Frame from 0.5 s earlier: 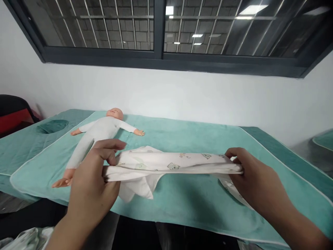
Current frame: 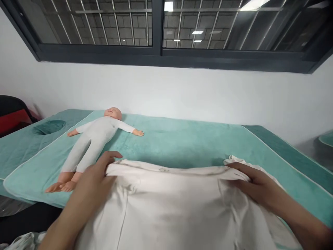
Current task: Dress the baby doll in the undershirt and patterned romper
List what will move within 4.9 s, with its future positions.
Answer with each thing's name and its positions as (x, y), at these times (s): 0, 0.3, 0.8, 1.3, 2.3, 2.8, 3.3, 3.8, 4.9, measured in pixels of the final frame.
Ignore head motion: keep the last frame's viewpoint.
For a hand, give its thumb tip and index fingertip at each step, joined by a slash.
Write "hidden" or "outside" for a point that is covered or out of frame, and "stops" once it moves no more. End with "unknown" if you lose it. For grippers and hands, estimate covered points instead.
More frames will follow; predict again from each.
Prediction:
white patterned baby shirt: (174, 205) (171, 165) (173, 152) (172, 151) (172, 148) (171, 153) (170, 153) (170, 153) (171, 156)
left hand: (110, 172)/(119, 159) (149, 139)/(146, 136) (155, 132)/(152, 131) (135, 138)/(134, 136) (151, 163)/(154, 161) (130, 145)/(129, 145) (133, 138)/(131, 140) (129, 138)/(125, 135) (134, 142)/(137, 138)
right hand: (232, 176)/(224, 169) (198, 141)/(198, 144) (192, 133)/(193, 132) (208, 141)/(208, 142) (198, 161)/(194, 161) (211, 143)/(212, 144) unknown

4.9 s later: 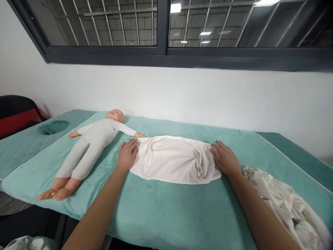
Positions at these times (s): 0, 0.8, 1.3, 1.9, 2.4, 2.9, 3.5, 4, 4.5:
baby doll: (99, 135) (99, 135) (97, 133) (161, 138) (186, 158) (186, 151) (187, 155) (186, 160) (178, 156)
white patterned baby shirt: (174, 160) (174, 160) (174, 160) (174, 160) (174, 160) (162, 164) (163, 167) (163, 160) (173, 159)
left hand: (134, 147)/(138, 142) (93, 132)/(90, 128) (84, 132)/(93, 140) (149, 146)/(148, 138) (162, 154)/(163, 152) (148, 142)/(148, 141) (156, 137)/(157, 138) (157, 144)/(156, 143) (164, 129)/(163, 135)
right hand: (211, 151)/(210, 146) (150, 127)/(150, 126) unknown

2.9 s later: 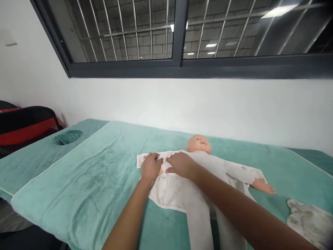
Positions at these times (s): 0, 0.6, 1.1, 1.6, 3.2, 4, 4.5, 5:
baby doll: (208, 174) (210, 180) (209, 185) (200, 181) (189, 164) (182, 168) (201, 190) (194, 201)
white patterned baby shirt: (174, 184) (176, 188) (177, 180) (193, 181) (216, 199) (213, 180) (218, 184) (199, 183)
left hand: (161, 159)/(160, 157) (172, 156)/(173, 156) (173, 163)/(170, 161) (181, 146)/(180, 153) (218, 162)/(227, 152) (206, 160)/(208, 160) (213, 145)/(212, 150) (180, 150)/(184, 143)
right hand: (166, 171)/(170, 166) (174, 161)/(174, 162) (222, 162)/(235, 182) (209, 170)/(217, 169) (206, 181)/(197, 171) (244, 158)/(236, 164) (228, 185)/(210, 159) (229, 182)/(214, 176)

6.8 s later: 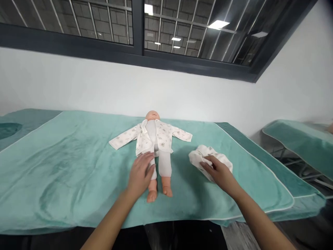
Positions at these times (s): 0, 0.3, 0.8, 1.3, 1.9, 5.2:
patterned romper pants: (210, 160) (169, 171) (155, 146) (144, 160) (156, 171) (160, 186)
left hand: (153, 165)/(156, 156) (156, 165)/(156, 151) (143, 142)/(140, 122) (107, 128)/(108, 117) (149, 131)/(144, 130) (168, 172)/(167, 163)
right hand: (202, 163)/(201, 162) (161, 157)/(155, 154) (167, 116)/(161, 112) (173, 151)/(170, 153) (165, 164)/(161, 157) (174, 163)/(169, 160)

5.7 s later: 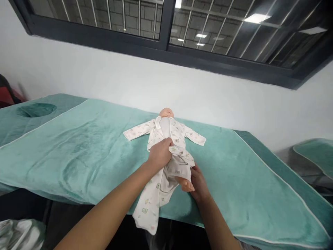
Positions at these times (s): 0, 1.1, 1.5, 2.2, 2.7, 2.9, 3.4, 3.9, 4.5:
patterned romper pants: (164, 179) (168, 175) (167, 177) (169, 172) (164, 172) (163, 177) (164, 181) (162, 179) (160, 195)
left hand: (169, 149)/(171, 149) (166, 141)/(165, 149) (158, 147)/(163, 145) (172, 154)/(173, 153) (166, 146)/(167, 150) (166, 155)/(167, 155) (164, 170)/(166, 167) (162, 164)/(164, 157) (149, 184)/(147, 177)
right hand: (185, 165)/(184, 157) (196, 164)/(189, 159) (194, 155)/(187, 167) (180, 149)/(177, 149) (172, 156)/(168, 159) (171, 152)/(166, 152) (168, 155)/(161, 157) (165, 159)/(159, 158) (158, 172)/(156, 174)

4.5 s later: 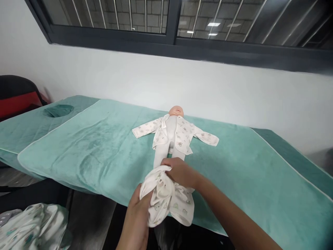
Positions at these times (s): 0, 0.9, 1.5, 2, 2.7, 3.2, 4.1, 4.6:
patterned romper pants: (166, 196) (169, 181) (167, 184) (166, 183) (166, 174) stops
left hand: (156, 184)/(154, 176) (156, 154)/(154, 158) (157, 171)/(157, 162) (156, 160)/(152, 156) (157, 154)/(160, 149) (157, 164)/(160, 149) (146, 151)/(150, 151) (156, 131)/(156, 129)
right hand: (165, 172)/(163, 174) (162, 169)/(161, 168) (164, 166)/(164, 164) (162, 168)/(162, 165) (170, 152)/(170, 151) (167, 159)/(167, 152) (181, 154)/(181, 153) (196, 140)/(197, 144)

